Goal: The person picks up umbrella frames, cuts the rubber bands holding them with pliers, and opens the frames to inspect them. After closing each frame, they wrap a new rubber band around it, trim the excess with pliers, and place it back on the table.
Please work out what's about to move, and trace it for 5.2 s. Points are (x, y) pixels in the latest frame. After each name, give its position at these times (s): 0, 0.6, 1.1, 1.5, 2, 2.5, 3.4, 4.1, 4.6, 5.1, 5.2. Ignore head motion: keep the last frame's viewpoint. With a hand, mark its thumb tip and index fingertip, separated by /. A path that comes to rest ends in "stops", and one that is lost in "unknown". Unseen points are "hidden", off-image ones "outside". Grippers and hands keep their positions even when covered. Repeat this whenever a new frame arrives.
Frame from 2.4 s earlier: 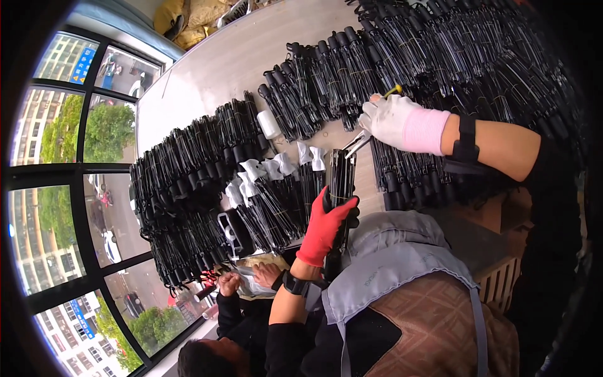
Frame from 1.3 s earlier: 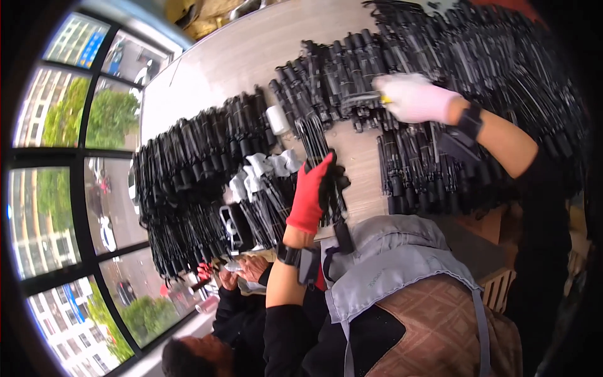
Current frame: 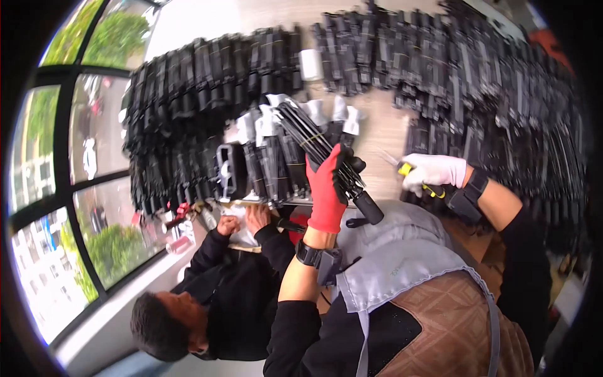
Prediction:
yellow-handled pliers: (405, 170) (386, 165) stops
black folding umbrella frame: (327, 158) (187, 158) hidden hidden hidden hidden hidden hidden hidden hidden hidden
black folding umbrella frame: hidden hidden (464, 109) (448, 99) (444, 129) (403, 124) (428, 46) hidden hidden outside outside
left hand: (343, 145)/(337, 143) (196, 173)/(183, 170) (303, 154)/(293, 139) (440, 136)/(452, 109) (447, 152)/(447, 120) (401, 139)/(398, 110) (453, 50)/(473, 52) unknown
right hand: (407, 190)/(404, 185) (415, 161)/(415, 150) (461, 117)/(467, 118) (487, 129)/(486, 124) (459, 136)/(467, 124) (428, 151)/(427, 148) (463, 142)/(449, 126) (453, 50)/(439, 34) (436, 59)/(437, 30) (495, 162)/(478, 156) (494, 194)/(476, 188)

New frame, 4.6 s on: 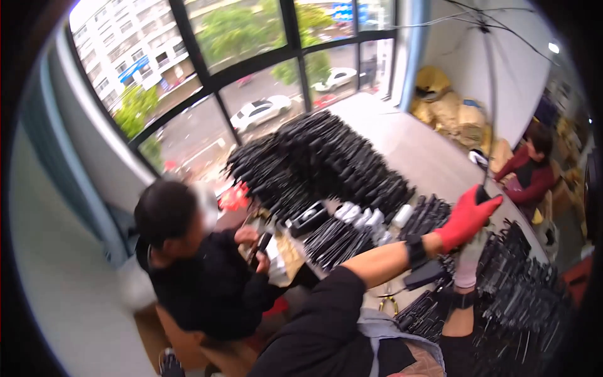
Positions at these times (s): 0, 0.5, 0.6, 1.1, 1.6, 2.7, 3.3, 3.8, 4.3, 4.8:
yellow-handled pliers: (388, 302) (388, 302) (388, 302) (388, 302) (388, 302) (388, 302) (388, 302) (388, 302) (388, 302) (404, 296)
black folding umbrella frame: (492, 123) (472, 152) (453, 177) (502, 204) (506, 183) (455, 197) (458, 218) (449, 240) (387, 248) (381, 269)
left hand: (500, 208)/(489, 206) (432, 130)/(435, 121) (427, 97)/(446, 102) (518, 208)/(517, 206) (510, 200)/(504, 199) (448, 121)/(469, 137) (467, 203)/(473, 211) (439, 258)/(445, 246) (398, 247)/(396, 242) (390, 277)/(391, 275)
right hand: (464, 238)/(473, 223) (467, 287)/(458, 286) (459, 313)/(448, 311) (493, 265)/(481, 256) (482, 241)/(489, 229) (444, 330)/(436, 323) (472, 267)/(471, 254) (473, 243)/(480, 219) (400, 278)/(404, 275) (397, 301)/(401, 298)

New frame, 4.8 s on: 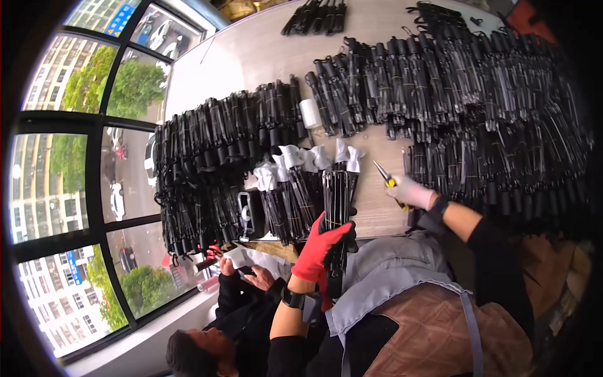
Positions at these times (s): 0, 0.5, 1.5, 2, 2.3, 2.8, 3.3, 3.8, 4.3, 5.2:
yellow-handled pliers: (392, 184) (433, 158) (385, 170) (389, 181) stops
black folding umbrella frame: (337, 221) (379, 217) (307, 200) (209, 221) (219, 193) hidden hidden hidden hidden hidden
black folding umbrella frame: hidden hidden hidden hidden hidden (434, 62) (426, 130) (390, 148) (399, 187) (364, 89)
left hand: (352, 222)/(354, 212) (393, 226)/(391, 211) (310, 194)/(308, 186) (221, 223)/(205, 218) (229, 202)/(214, 200) (408, 179)/(409, 170) (432, 136)/(435, 123) (397, 167)/(388, 142) (386, 193)/(380, 179) (379, 87)/(393, 74)
right hand: (391, 195)/(392, 186) (442, 159)/(436, 146) (394, 177)/(395, 171) (426, 111)/(429, 106) (425, 86)/(438, 79) (420, 51)/(426, 39) (464, 187)/(468, 170) (403, 145)/(410, 145) (453, 178)/(441, 180) (407, 167)/(396, 160)

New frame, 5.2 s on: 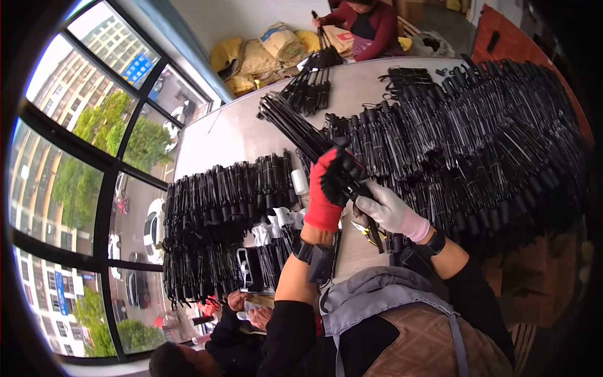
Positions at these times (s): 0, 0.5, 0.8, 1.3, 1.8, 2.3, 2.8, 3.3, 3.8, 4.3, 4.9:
black folding umbrella frame: (322, 154) (282, 122) (207, 67) (243, 107) (321, 115) (301, 99) (247, 68) (297, 128) (278, 126) (293, 172) (330, 202)
left hand: (331, 150)/(343, 140) (296, 138)/(317, 135) (289, 129)/(314, 132) (217, 164)/(224, 143) (318, 113)/(319, 104) (297, 105)/(310, 104) (336, 127)/(333, 133) (225, 103)/(256, 88) (218, 94)/(238, 89) (288, 152)/(301, 142) (347, 215)/(343, 201)
right hand: (357, 202)/(353, 202) (318, 178)/(318, 171) (310, 172)/(306, 161) (375, 195)/(365, 193) (388, 154)/(374, 158) (346, 143)/(341, 130) (357, 162)/(353, 142) (429, 213)/(416, 218) (421, 197)/(402, 201) (361, 170)/(348, 160) (342, 176)/(327, 147)

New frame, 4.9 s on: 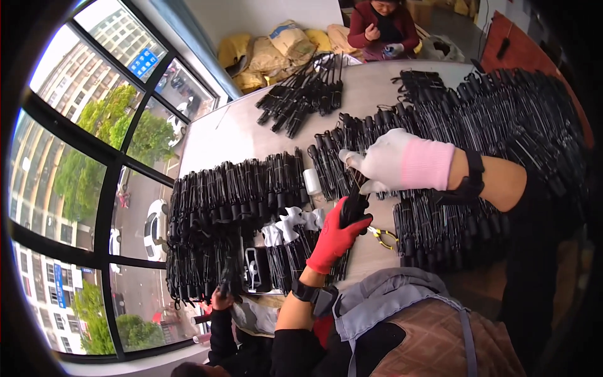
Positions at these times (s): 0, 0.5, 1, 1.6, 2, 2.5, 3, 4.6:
yellow-handled pliers: (381, 236) (381, 236) (387, 231) (402, 216) (399, 219) (382, 191) (380, 273) (381, 246)
black folding umbrella frame: (353, 205) (309, 235) (332, 273) (367, 269) (365, 271) (332, 254) (337, 251) (228, 262)
left hand: (369, 218)/(364, 204) (321, 232)/(323, 229) (342, 271)/(344, 270) (379, 278)/(379, 271) (380, 279)/(378, 273) (347, 248)/(349, 248) (347, 248)/(346, 241) (234, 271)/(224, 268)
right hand: (368, 180)/(354, 150) (370, 223)/(375, 216) (381, 239)/(381, 235) (417, 210)/(405, 205) (413, 212)/(405, 204) (390, 203)/(388, 194) (391, 281)/(389, 266) (407, 232)/(407, 225)

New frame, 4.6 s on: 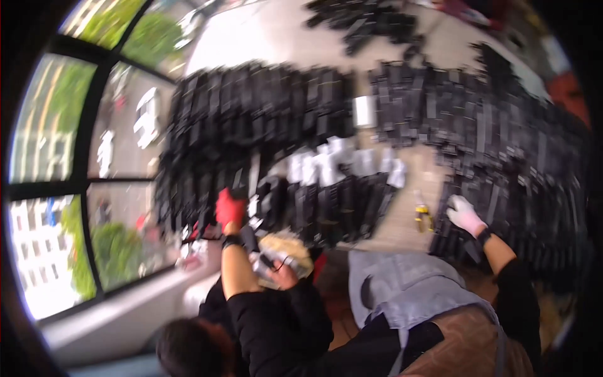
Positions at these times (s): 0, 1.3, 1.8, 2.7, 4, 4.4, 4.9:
black folding umbrella frame: hidden (491, 127) (451, 209) (422, 196) (502, 56) hidden (454, 87)
left hand: (241, 196)/(228, 189) (485, 153)/(472, 114) (457, 216)/(457, 194) (424, 211)/(423, 187) (539, 114)/(518, 84) (529, 119)/(517, 103) outside
right hand: (450, 210)/(452, 203) (519, 112)/(512, 113) (466, 183)/(463, 163) (495, 212)/(484, 214) (498, 137)/(480, 126) (495, 142)/(477, 125) (521, 231)/(502, 227)

